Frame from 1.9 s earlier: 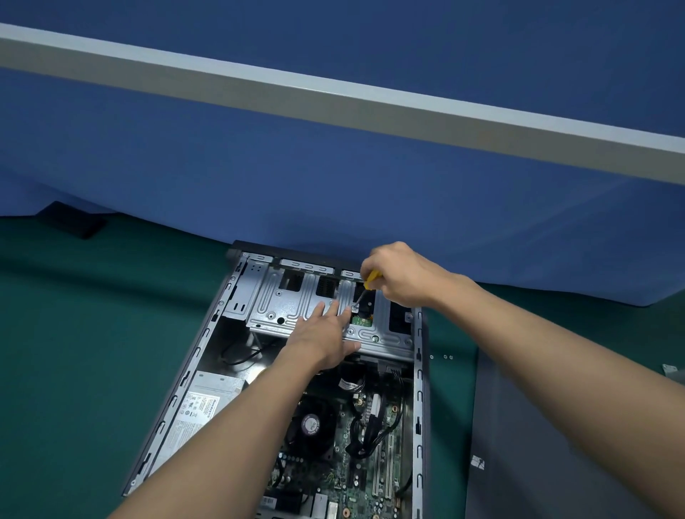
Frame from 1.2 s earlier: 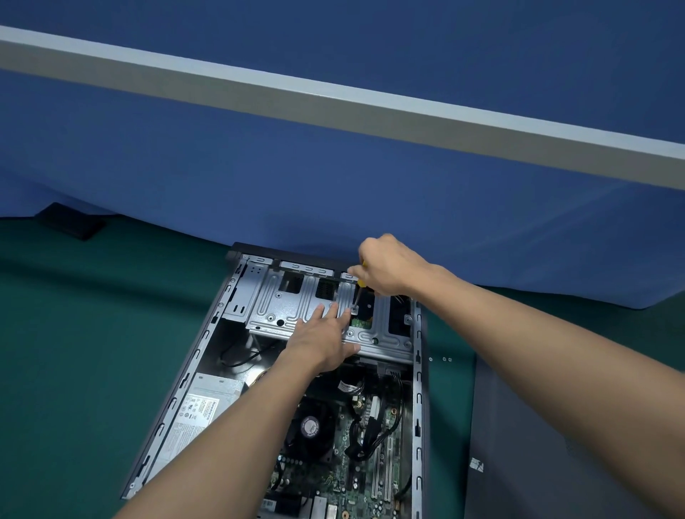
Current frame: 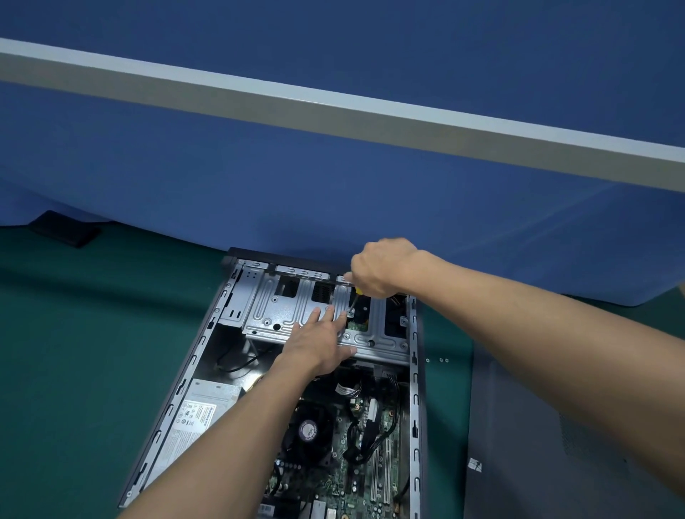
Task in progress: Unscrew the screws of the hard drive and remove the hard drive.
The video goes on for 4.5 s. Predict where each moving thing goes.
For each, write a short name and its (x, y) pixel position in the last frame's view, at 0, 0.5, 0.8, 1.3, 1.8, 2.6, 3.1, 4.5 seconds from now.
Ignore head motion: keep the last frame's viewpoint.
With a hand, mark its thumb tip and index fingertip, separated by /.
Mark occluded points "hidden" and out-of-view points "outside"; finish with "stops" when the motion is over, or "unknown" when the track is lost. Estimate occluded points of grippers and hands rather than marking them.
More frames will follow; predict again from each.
right hand: (344, 270)/(371, 274) (345, 275)/(378, 279) (369, 276)/(360, 283) (359, 280)/(353, 280) (350, 282)/(359, 280) (367, 275)/(370, 278) (366, 277)/(365, 279) (353, 280)/(364, 280)

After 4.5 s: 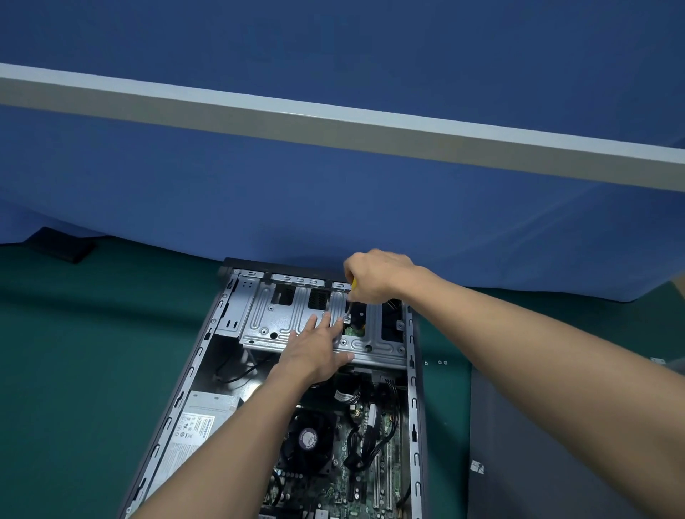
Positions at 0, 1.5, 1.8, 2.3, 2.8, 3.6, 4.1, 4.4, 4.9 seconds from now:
left hand: (353, 350)/(340, 312) (352, 350)/(340, 311) (353, 350)/(340, 311) (353, 350)/(340, 311) (353, 350)/(339, 311) (352, 350)/(340, 311) (352, 350)/(340, 313) (352, 351)/(339, 314) (341, 318)/(341, 308)
right hand: (348, 286)/(359, 285) (354, 277)/(366, 280) (339, 271)/(370, 283) (355, 278)/(370, 282) (361, 284)/(360, 281) (359, 285)/(355, 285) (345, 283)/(370, 288) (362, 284)/(356, 283) (361, 286)/(358, 282)

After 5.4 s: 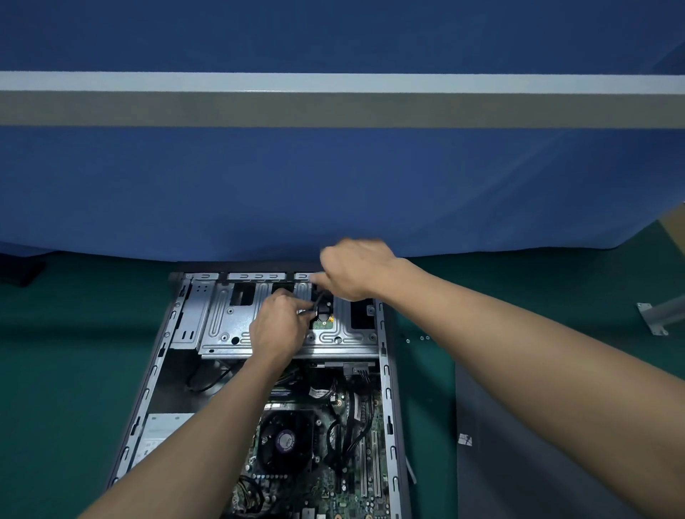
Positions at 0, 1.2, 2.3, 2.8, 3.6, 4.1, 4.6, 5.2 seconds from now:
yellow-handled screwdriver: (322, 293) (391, 330) (416, 339) (429, 341) (411, 382) (400, 382) hidden hidden
black hard drive with green circuit board: (324, 314) (324, 314) (324, 314) (324, 314) (324, 314) (324, 314) (323, 309) (348, 370)
small silver screw: (314, 311) hidden (395, 339) (404, 341) (414, 343) stops
left hand: (311, 308)/(310, 300) (305, 318)/(304, 309) (402, 340)/(416, 348) (366, 338)/(348, 301) (365, 337)/(348, 300) (311, 355)/(316, 337) (333, 365)/(313, 352) (339, 363)/(337, 369)
right hand: (317, 273)/(342, 269) (387, 337)/(392, 340) (404, 344)/(404, 345) (430, 348)/(429, 356) (415, 385)/(415, 388) (407, 367)/(402, 377) (391, 375)/(393, 378) (390, 373)/(392, 379)

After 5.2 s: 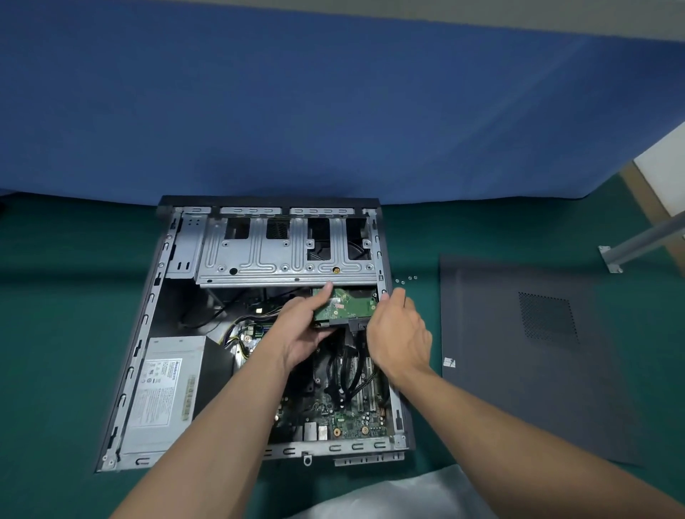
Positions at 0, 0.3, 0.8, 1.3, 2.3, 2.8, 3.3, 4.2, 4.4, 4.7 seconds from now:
black hard drive with green circuit board: (345, 300) (339, 325) (289, 335) (283, 295) (312, 257) (287, 257) (283, 239) (311, 235) (380, 240) (453, 261)
black SATA data cable with white tag: (353, 367) (353, 367) (353, 367) (353, 367) (353, 367) (353, 367) (328, 309) (350, 295) hidden hidden
drive power cable with black connector: (361, 326) (361, 326) (361, 326) (361, 326) (359, 302) (346, 302) hidden hidden hidden hidden
left hand: (339, 288)/(336, 298) (339, 339)/(316, 307) (305, 348)/(283, 338) (300, 319)/(278, 294) (332, 269)/(287, 254) (303, 266)/(271, 253) (302, 250)/(281, 239) (330, 240)/(307, 229) (391, 258)/(380, 236) (460, 291)/(456, 263)
right hand: (388, 296)/(388, 304) (388, 295)/(390, 302) (389, 295)/(394, 299) (387, 296)/(394, 289) (363, 298)/(366, 328) (354, 299)/(352, 315) (335, 283)/(323, 311) (365, 280)/(371, 267) (406, 244)/(431, 223) (446, 251)/(476, 239)

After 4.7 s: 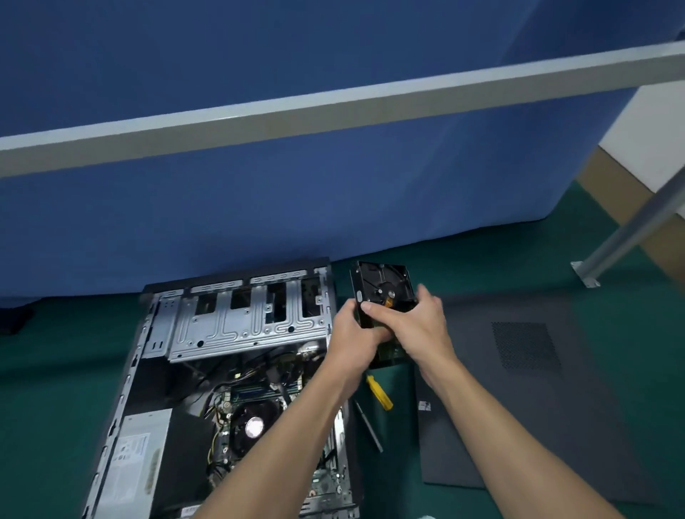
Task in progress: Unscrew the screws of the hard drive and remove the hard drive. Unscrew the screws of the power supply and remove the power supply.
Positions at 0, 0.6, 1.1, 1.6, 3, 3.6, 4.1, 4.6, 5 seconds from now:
black hard drive with green circuit board: (384, 307) (441, 322) stops
black SATA data cable with white tag: hidden hidden hidden hidden (272, 398) (286, 417) (274, 404) (281, 439) (235, 366)
left hand: (391, 335)/(383, 309) (348, 308)/(326, 277) (345, 306)/(323, 275) (317, 333)/(310, 314) (197, 395)/(183, 360) stops
right hand: (361, 302)/(409, 282) (415, 316)/(460, 294) (412, 313)/(457, 294) (346, 343)/(343, 337) (308, 393)/(307, 367) (319, 377)/(320, 380) (305, 372)/(311, 379) (301, 370)/(302, 362) (298, 327)/(295, 322)

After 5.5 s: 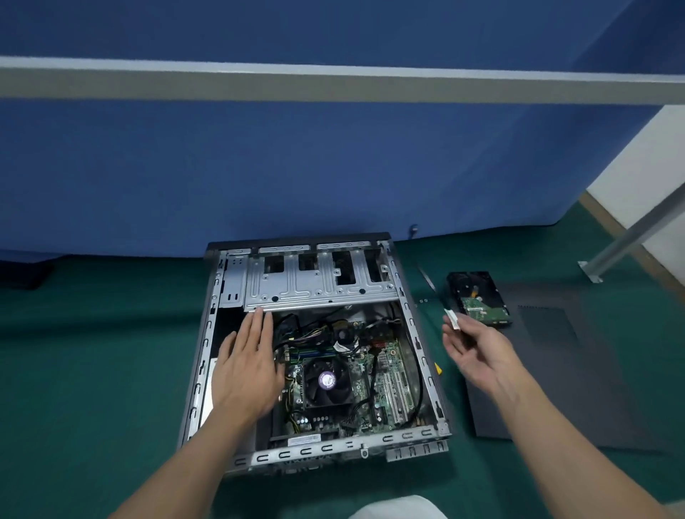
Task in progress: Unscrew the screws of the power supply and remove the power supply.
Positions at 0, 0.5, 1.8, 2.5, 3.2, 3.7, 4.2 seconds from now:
black SATA data cable with white tag: (438, 295) (545, 341) (436, 306) stops
left hand: (284, 352)/(261, 306) (299, 344)/(286, 293) (277, 343)/(291, 284) (290, 326)/(289, 287) stops
right hand: (452, 324)/(448, 316) (499, 352)/(493, 347) (326, 336)/(327, 338) (319, 322)/(317, 313) (327, 328)/(320, 311) (330, 329)/(321, 313) (327, 327)/(321, 317)

